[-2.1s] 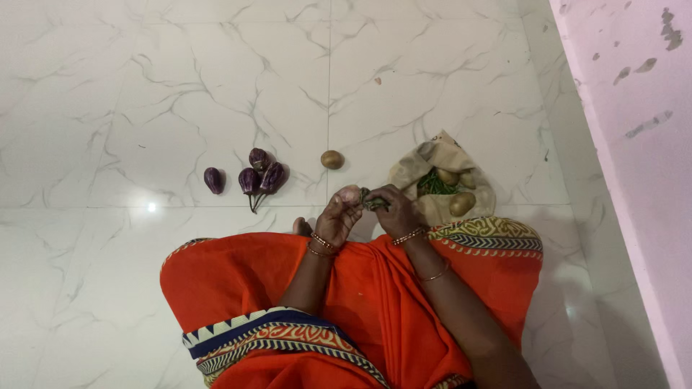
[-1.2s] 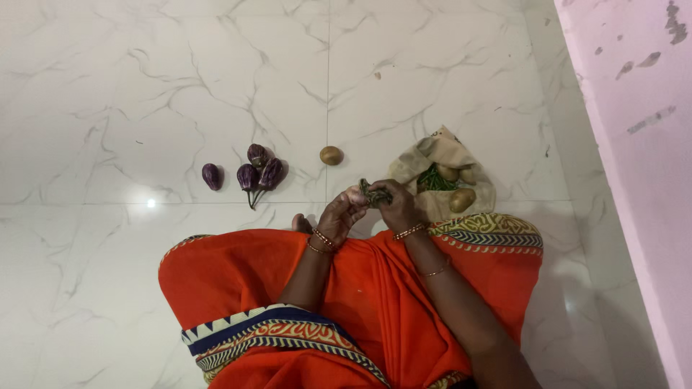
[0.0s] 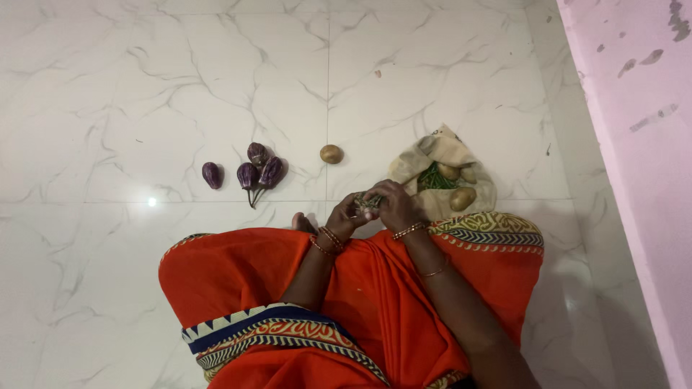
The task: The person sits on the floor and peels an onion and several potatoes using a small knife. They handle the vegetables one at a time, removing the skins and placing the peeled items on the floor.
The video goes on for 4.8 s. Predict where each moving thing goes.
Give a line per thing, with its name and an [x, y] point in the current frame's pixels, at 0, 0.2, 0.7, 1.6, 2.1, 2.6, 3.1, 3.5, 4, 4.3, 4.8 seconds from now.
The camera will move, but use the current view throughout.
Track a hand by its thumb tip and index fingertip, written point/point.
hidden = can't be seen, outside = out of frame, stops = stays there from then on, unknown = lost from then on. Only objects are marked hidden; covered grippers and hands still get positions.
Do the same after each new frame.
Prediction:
pink onion: [365, 206] [369, 207] [353, 193] [362, 202] [344, 190] [346, 188] [354, 193] [365, 199] [350, 196] [366, 202] [366, 199]
left hand: [371, 215]/[370, 197] [367, 211]/[368, 196] [350, 194]/[351, 182] [359, 200]/[364, 198] [334, 187]/[349, 187] [336, 188]/[352, 184] [363, 210]/[359, 187] [366, 206]/[362, 187] [361, 204]/[349, 188] [374, 211]/[366, 190] [371, 207]/[361, 190]
right hand: [383, 201]/[370, 199] [384, 195]/[372, 191] [374, 197]/[369, 184] [377, 195]/[371, 188] [371, 203]/[361, 193] [373, 199]/[366, 193] [374, 200]/[362, 193] [384, 191]/[375, 183] [374, 202]/[364, 192] [380, 204]/[366, 200] [386, 200]/[378, 188]

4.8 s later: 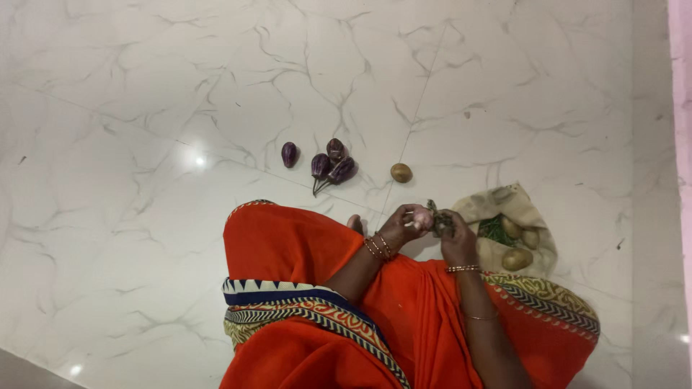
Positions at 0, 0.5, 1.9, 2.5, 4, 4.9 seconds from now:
small green patterned rag: [440, 220] [424, 213] [432, 214] stops
left hand: [425, 227]/[420, 208] [419, 223]/[412, 205] [426, 237]/[428, 212] [419, 220]/[412, 206] [428, 237]/[433, 216] [424, 226]/[421, 205]
right hand: [446, 226]/[441, 211] [432, 227]/[425, 217] [443, 226]/[437, 211] [439, 231]/[438, 216] stops

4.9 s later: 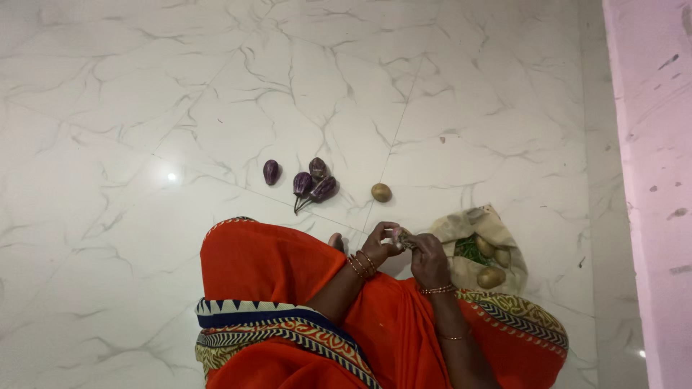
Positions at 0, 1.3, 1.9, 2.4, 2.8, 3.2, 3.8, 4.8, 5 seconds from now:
pink onion: [398, 236] [396, 238] [404, 241] [396, 235] [399, 246] [404, 248] [397, 235] [402, 241] [399, 235]

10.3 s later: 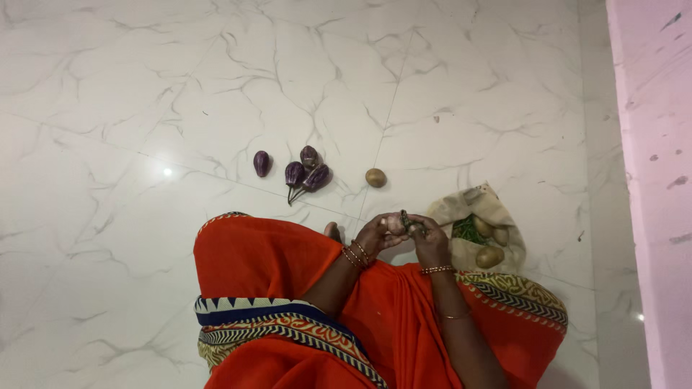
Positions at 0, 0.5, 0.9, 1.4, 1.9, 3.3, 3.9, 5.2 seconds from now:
pink onion: [395, 224] [400, 224] [389, 220] [397, 229] [393, 196] [429, 154] [444, 163] [444, 163]
small green patterned rag: [411, 224] [414, 225] [404, 224] [403, 223] [426, 215] [436, 202] hidden [573, 239]
beige cloth bag of vegetables: [476, 228] [476, 228] [476, 228] [476, 228] [476, 228] [476, 228] [482, 231] [508, 233]
left hand: [389, 221]/[397, 217] [398, 224]/[401, 217] [391, 218]/[386, 211] [400, 235]/[397, 218] [394, 204]/[385, 188] [412, 179]/[416, 157] [451, 234]/[457, 219] [437, 251]/[441, 232]
right hand: [411, 227]/[409, 216] [413, 227]/[411, 217] [405, 228]/[407, 217] [415, 228]/[405, 219] [431, 220]/[426, 210] [440, 204]/[436, 193] [508, 251]/[512, 242] [556, 234]/[576, 231]

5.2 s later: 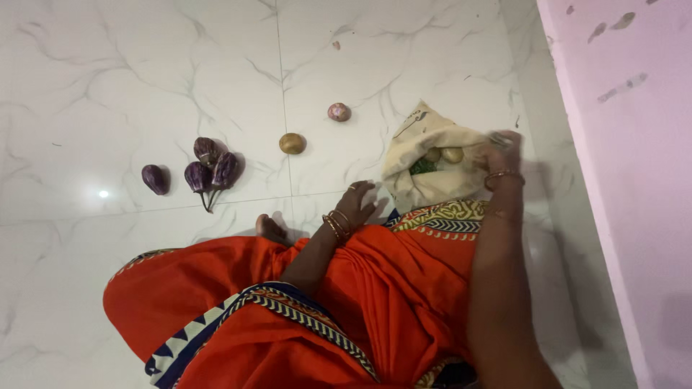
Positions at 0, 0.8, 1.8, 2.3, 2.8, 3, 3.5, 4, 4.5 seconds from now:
small green patterned rag: [498, 140] [335, 168] [317, 196] [324, 192] [325, 195] [319, 199] [334, 191] [331, 192] [316, 197]
large brown potato: hidden [328, 185] [314, 184] [320, 187] [329, 200] [321, 189] [326, 193] [335, 202] [318, 189]
left hand: [375, 206]/[373, 184] [310, 181]/[323, 173] [314, 197]/[304, 176] [318, 198]/[310, 179] [328, 204]/[322, 185] [323, 202]/[312, 181] [326, 203]/[315, 184] [332, 207]/[325, 189] [323, 203]/[309, 185]
right hand: [481, 142]/[500, 131] [333, 175]/[325, 164] [329, 197]/[317, 191] [337, 191]/[324, 186] [342, 194]/[329, 187] [335, 198]/[323, 193] [342, 196]/[331, 184] [342, 189]/[328, 185] [333, 199]/[319, 190]

